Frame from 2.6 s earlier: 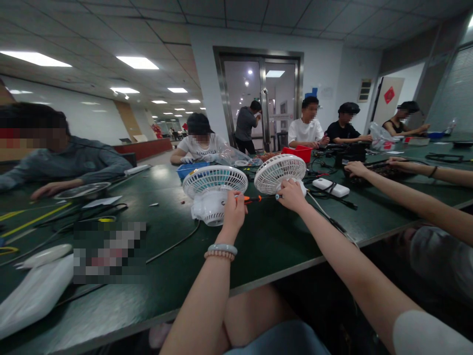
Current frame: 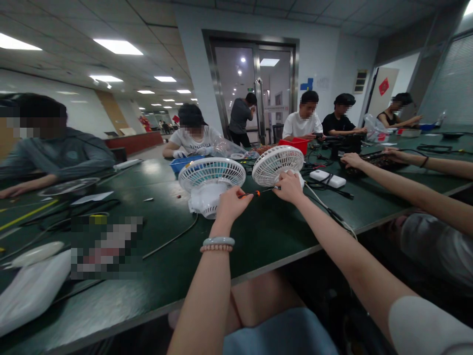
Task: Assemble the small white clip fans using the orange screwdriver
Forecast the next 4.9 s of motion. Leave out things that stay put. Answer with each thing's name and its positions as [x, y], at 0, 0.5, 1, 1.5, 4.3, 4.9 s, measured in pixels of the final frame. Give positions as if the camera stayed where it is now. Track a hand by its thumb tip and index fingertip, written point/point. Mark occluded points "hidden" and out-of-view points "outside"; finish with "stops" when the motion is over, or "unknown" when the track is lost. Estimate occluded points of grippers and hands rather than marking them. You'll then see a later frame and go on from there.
orange and black screwdriver: [251, 194] [254, 203] hidden hidden [253, 206] [253, 206]
left hand: [252, 195]/[245, 198] [253, 206]/[253, 197] [256, 207]/[260, 207] [261, 203]/[261, 197] [288, 195]/[287, 187] [282, 196]/[283, 191]
right hand: [273, 188]/[277, 188] [274, 188]/[277, 188] [275, 185]/[278, 188] [302, 172]/[303, 178] [290, 171]/[303, 167] [294, 171]/[303, 169]

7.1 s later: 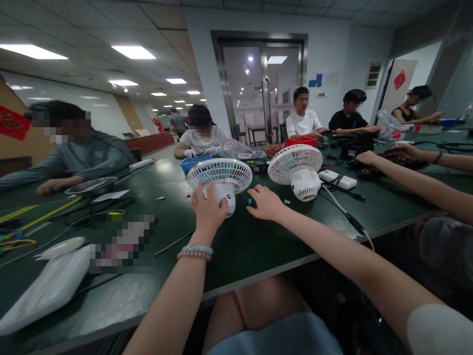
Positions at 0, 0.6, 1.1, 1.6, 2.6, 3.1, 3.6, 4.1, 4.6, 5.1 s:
white clip fan with teal blades: [220, 183] [222, 186] stops
small teal knob: [250, 202] hidden hidden [250, 196] [235, 199] [235, 199] [234, 199] [236, 199] [236, 204] [236, 200]
left hand: [224, 200]/[213, 183] [233, 204]/[206, 190] [235, 206]/[208, 190] [235, 206]/[208, 191] [234, 204]/[210, 192] [235, 207]/[235, 192] [235, 203]/[237, 194] [237, 204]/[240, 197] stops
right hand: [249, 208]/[249, 194] [255, 206]/[249, 198] [254, 211]/[249, 208] [248, 196]/[242, 192] [238, 201]/[234, 198] [239, 202]/[232, 195] [251, 201]/[245, 196] [253, 209]/[247, 211] [256, 204]/[251, 200] [246, 201]/[240, 196]

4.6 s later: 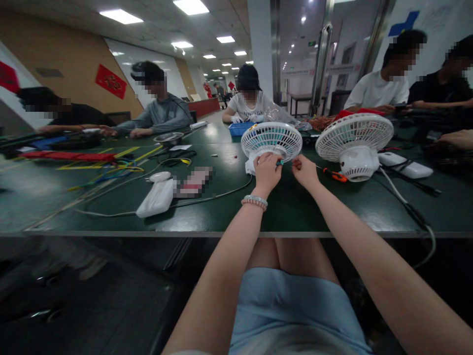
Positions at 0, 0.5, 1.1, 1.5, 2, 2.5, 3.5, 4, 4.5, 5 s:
orange and black screwdriver: [334, 175] [334, 175] [334, 175] [334, 175] [334, 175] [334, 175] [341, 175] [320, 146] [325, 147] [321, 152]
right hand: [297, 167]/[293, 162] [289, 162]/[284, 156] [289, 160]/[282, 153] [288, 161]/[280, 154] [287, 159]/[282, 153] [286, 158]/[282, 155] [325, 165]/[324, 166] [318, 152]/[315, 149] [324, 145]/[326, 144] [318, 151]/[322, 149]

